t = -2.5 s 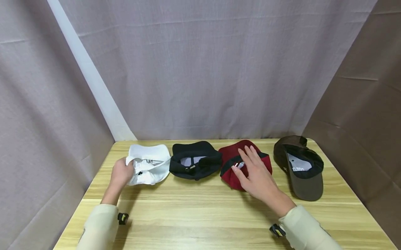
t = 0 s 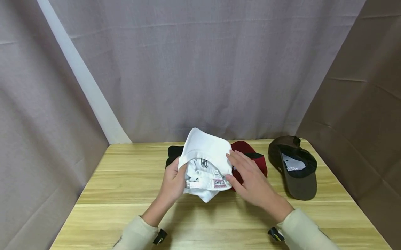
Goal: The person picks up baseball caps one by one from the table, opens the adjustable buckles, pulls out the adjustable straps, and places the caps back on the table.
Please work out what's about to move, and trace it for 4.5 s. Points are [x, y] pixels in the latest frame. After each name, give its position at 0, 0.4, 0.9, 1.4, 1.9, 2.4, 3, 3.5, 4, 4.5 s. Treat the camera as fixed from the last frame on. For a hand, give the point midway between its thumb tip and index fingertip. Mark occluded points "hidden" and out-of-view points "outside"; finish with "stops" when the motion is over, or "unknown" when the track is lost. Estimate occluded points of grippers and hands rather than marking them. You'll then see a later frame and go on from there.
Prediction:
white baseball cap: [206, 166] [206, 167] [206, 170] [206, 178] [208, 181] stops
left hand: [196, 160] [198, 161] [199, 164] [200, 169] [198, 168] [209, 184] [212, 185] [215, 186] [218, 187] [219, 186]
right hand: [232, 166] [217, 186] [217, 184] [225, 182] [225, 180] [227, 181] [220, 184] [214, 186] [217, 187] [218, 188]

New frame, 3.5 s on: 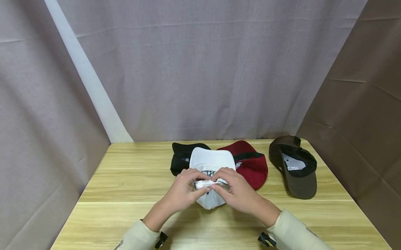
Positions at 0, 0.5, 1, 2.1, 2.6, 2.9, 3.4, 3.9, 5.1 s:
right hand: [217, 184] [219, 185] [220, 186] [223, 186] [224, 187] [225, 188] [228, 185] [228, 182] [216, 183]

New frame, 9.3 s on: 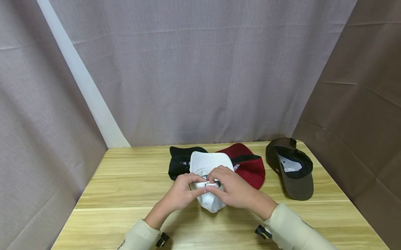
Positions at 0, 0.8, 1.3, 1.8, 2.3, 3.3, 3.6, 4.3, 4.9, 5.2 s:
left hand: [216, 186] [216, 185] [216, 188] [216, 188] [216, 187] [217, 181] [217, 180] [217, 177] stops
right hand: [215, 187] [214, 186] [215, 186] [216, 188] [217, 187] [214, 180] [214, 179] [217, 178] [218, 176] [217, 174]

